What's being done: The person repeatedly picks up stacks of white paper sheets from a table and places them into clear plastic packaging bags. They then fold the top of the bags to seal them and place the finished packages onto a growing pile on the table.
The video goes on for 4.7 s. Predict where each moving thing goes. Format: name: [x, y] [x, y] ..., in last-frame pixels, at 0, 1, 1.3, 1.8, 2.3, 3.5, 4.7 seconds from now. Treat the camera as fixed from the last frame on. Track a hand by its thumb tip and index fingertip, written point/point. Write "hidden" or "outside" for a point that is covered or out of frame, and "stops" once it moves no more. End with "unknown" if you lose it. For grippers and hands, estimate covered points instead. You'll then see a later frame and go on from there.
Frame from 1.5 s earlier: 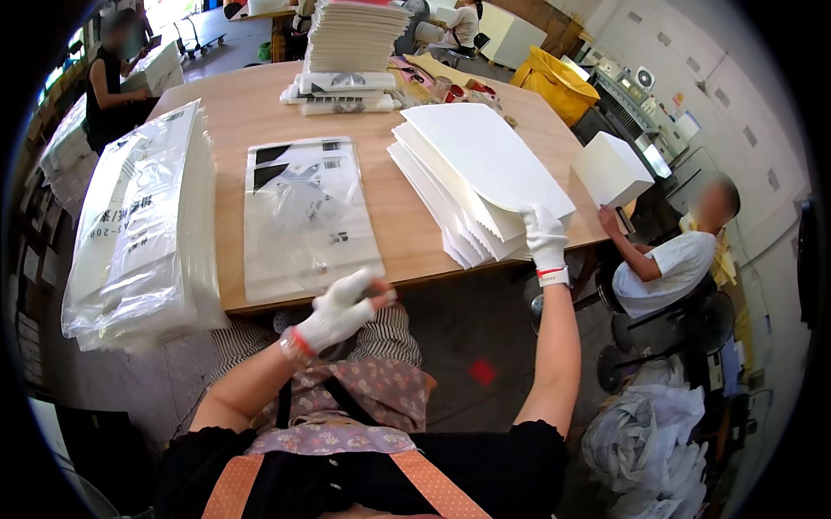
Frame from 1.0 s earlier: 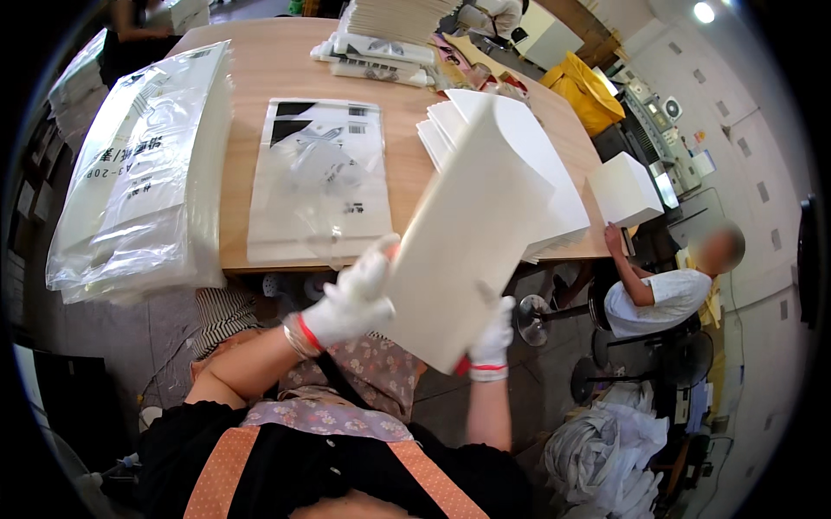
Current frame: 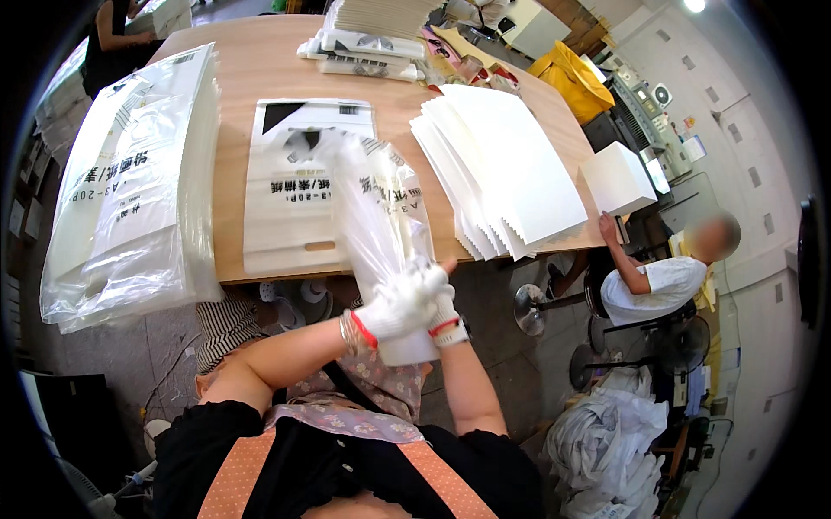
stack of white paper sheets: [390, 253] [321, 307] [318, 286] [321, 250] [125, 149] [125, 158] [125, 158]
clear printed plastic bag: [377, 214] [319, 291] [319, 290] [322, 259] [120, 172] stops
clear printed plastic bag: [301, 188] [301, 188] [301, 188] [301, 188] [301, 188] [327, 180] [315, 184]
left hand: [418, 292]/[435, 267] [252, 378]/[253, 377] [261, 387]/[260, 374] [301, 344]/[295, 343] [53, 288]/[50, 283] [304, 219]/[299, 224] [311, 255]/[323, 247]
right hand: [412, 280]/[408, 271] [391, 374]/[401, 341] [383, 394]/[373, 377] [385, 326]/[376, 322] [180, 250]/[177, 247] [327, 229]/[323, 229] [520, 236]/[533, 217]

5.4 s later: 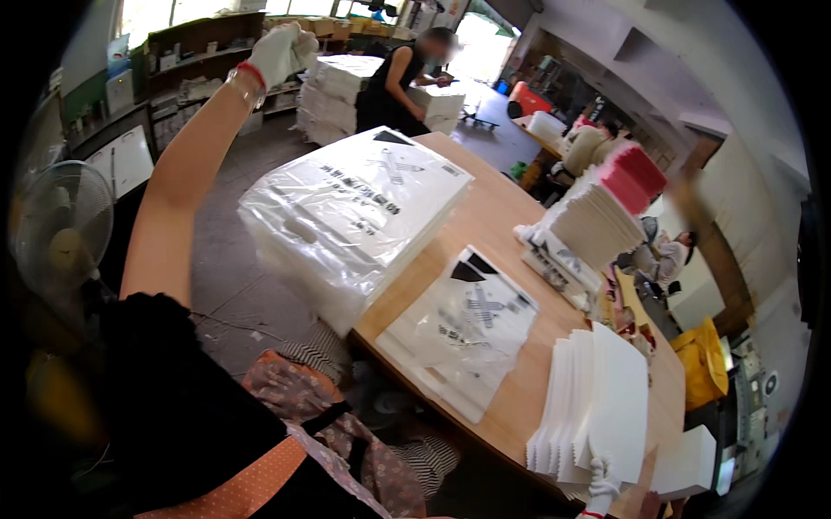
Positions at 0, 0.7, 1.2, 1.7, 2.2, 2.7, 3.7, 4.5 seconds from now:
stack of white paper sheets: [618, 402] [628, 414] [535, 442] [519, 457] [517, 447] [488, 396] [411, 409] [431, 239]
clear printed plastic bag: [461, 331] [461, 331] [461, 331] [461, 331] [475, 369] [513, 354] [398, 421] [423, 247]
left hand: [301, 32]/[306, 36] [510, 462]/[514, 465] [460, 439]/[490, 413] [453, 390]/[481, 367] [518, 355]/[528, 358] [481, 431]/[502, 419] [305, 419]/[322, 418] [324, 245]/[320, 256]
right hand: [598, 459]/[606, 454] [607, 462]/[607, 455] [528, 496]/[525, 484] [466, 479]/[473, 478] [459, 508]/[468, 503] [477, 441]/[495, 438] [376, 497]/[399, 480] [447, 341]/[440, 335]

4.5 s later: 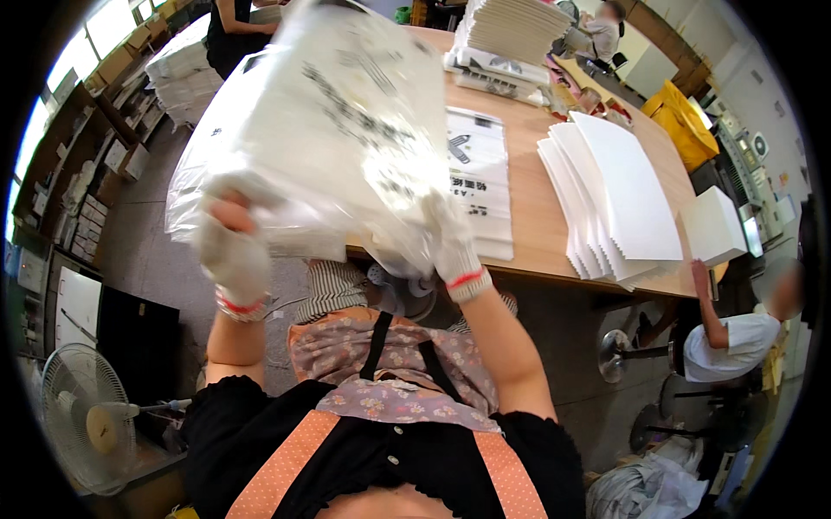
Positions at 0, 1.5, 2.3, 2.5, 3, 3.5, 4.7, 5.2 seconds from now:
stack of white paper sheets: [351, 117] [278, 113] stops
clear printed plastic bag: [348, 130] [274, 123] stops
stack of white paper sheets: [628, 184] [628, 184] [628, 184] [628, 184] [601, 233] [558, 244] [439, 231] [437, 294]
clear printed plastic bag: [478, 182] [446, 177] [457, 180] [450, 177] [445, 182] [445, 182] [442, 168] [444, 236]
left hand: [244, 208]/[250, 222] [433, 161]/[440, 167] [443, 169]/[442, 149] [458, 193]/[465, 172] [566, 249]/[571, 247] [501, 315]/[515, 270] [418, 204]/[423, 192] [369, 300]/[368, 288]
right hand: [433, 203]/[422, 201] [480, 230]/[488, 225] [602, 250]/[622, 235] [629, 245]/[643, 236] [594, 275]/[595, 273] [539, 285]/[540, 273] [505, 217]/[508, 210] [500, 323]/[494, 317]

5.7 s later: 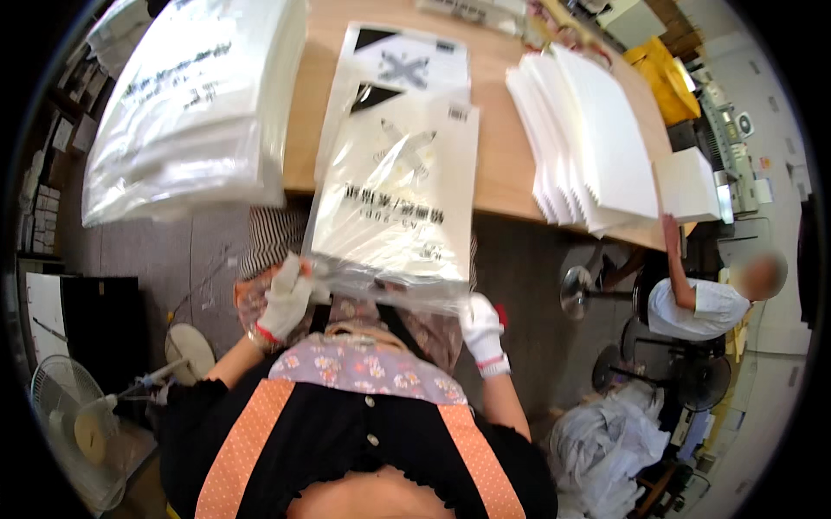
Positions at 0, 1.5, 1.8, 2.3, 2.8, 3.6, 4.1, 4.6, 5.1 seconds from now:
stack of white paper sheets: [403, 182] [185, 69] stops
clear printed plastic bag: [400, 195] [179, 82] stops
stack of white paper sheets: [608, 130] [608, 130] [608, 130] [608, 130] [608, 130] [561, 194] [514, 185] [443, 211] [405, 169]
clear printed plastic bag: [400, 71] [395, 105] [404, 105] [413, 96] [409, 114] [399, 114] [399, 114] [396, 111] [414, 99]
left hand: [305, 282]/[308, 279] [400, 165]/[395, 163] [405, 155]/[392, 158] [419, 81]/[424, 77] [387, 110]/[383, 76] [499, 210]/[501, 198] [443, 210]/[446, 156] [451, 100]/[463, 90] [416, 181]/[432, 167]
right hand: [460, 308]/[460, 304] [409, 252]/[403, 248] [416, 168]/[407, 165] [402, 127]/[412, 109] [558, 196]/[592, 178] [595, 239]/[587, 244] [490, 226]/[496, 216] [472, 262]/[477, 253] [476, 163]/[493, 151]

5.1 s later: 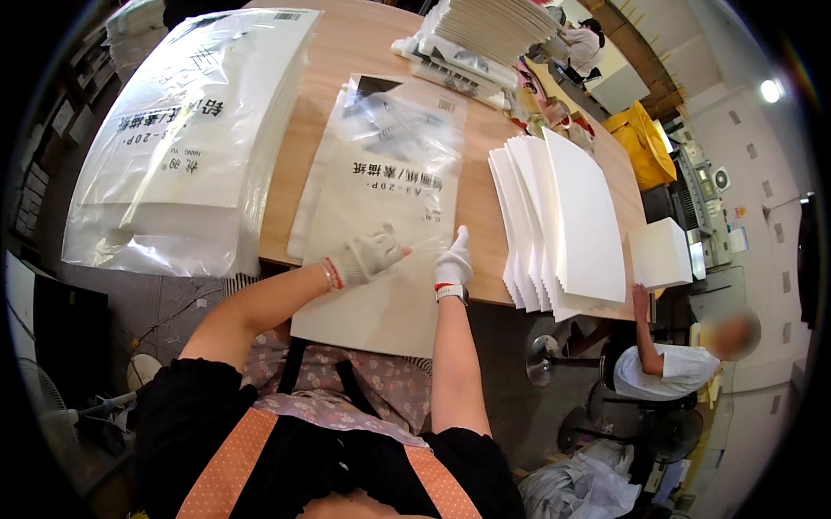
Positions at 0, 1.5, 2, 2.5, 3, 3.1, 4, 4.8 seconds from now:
stack of white paper sheets: [377, 247] [270, 150] [176, 113] stops
clear printed plastic bag: [392, 175] [263, 171] [167, 129] stops
stack of white paper sheets: [587, 214] [587, 214] [587, 214] [587, 214] [587, 214] [587, 214] [587, 214] [512, 296]
clear printed plastic bag: hidden [409, 208] [409, 208] [367, 182] [378, 174] [374, 176] [408, 193] [391, 195]
left hand: [387, 262]/[403, 249] [118, 334]/[153, 325] [160, 279]/[160, 274] [376, 254]/[368, 250] [366, 174]/[370, 175] [369, 168]/[373, 168] [369, 215]/[377, 188] [459, 317]/[459, 294]
right hand: [448, 244]/[465, 232] [340, 280]/[351, 247] [276, 304]/[265, 287] [389, 329]/[383, 319] [405, 243]/[416, 235] [418, 251]/[433, 242] [562, 281]/[590, 262] [563, 335]/[549, 343]

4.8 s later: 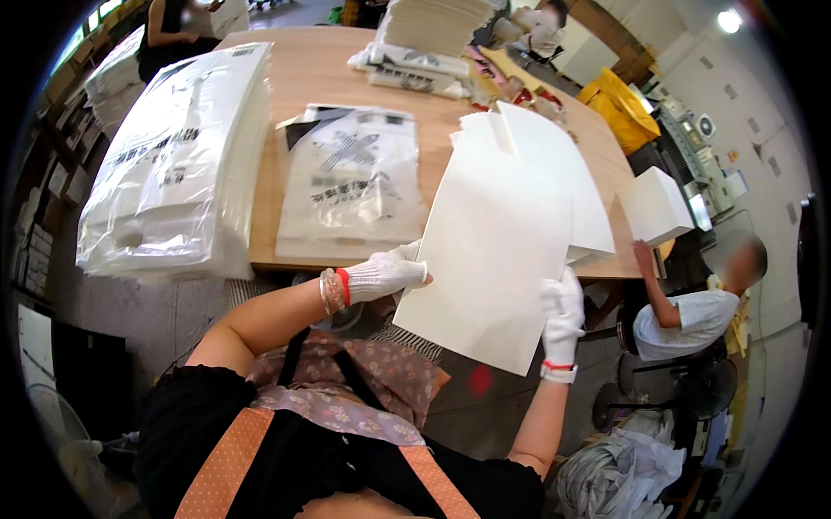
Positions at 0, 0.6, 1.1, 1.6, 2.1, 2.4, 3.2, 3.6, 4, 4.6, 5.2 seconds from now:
stack of white paper sheets: [491, 259] [497, 254] [428, 263] [361, 262] [345, 296] [360, 262] [170, 112] [174, 136] stops
clear printed plastic bag: [351, 179] [347, 179] [385, 203] [361, 200] [342, 300] [355, 273] [160, 129] [169, 147] stops
clear printed plastic bag: hidden hidden [322, 173] [322, 173] [322, 173] [322, 173] [322, 173] [322, 173] [339, 168] [340, 153] [359, 171]
left hand: [431, 278]/[433, 262] [381, 237]/[380, 216] [452, 284]/[458, 274] [308, 226]/[307, 223] [282, 383]/[290, 365] [278, 347]/[279, 338] [69, 218]/[67, 214] [240, 294]/[241, 287] [352, 236]/[350, 237] [339, 161]/[344, 162] [336, 180]/[330, 149]
right hand: [545, 284]/[530, 292] [469, 309]/[474, 304] [442, 294]/[450, 286] [428, 250]/[436, 244] [404, 415]/[413, 419] [427, 365]/[436, 373] [230, 226]/[226, 214] [304, 309]/[302, 307] [369, 313]/[367, 311] [379, 233]/[393, 222] [490, 235]/[506, 215]

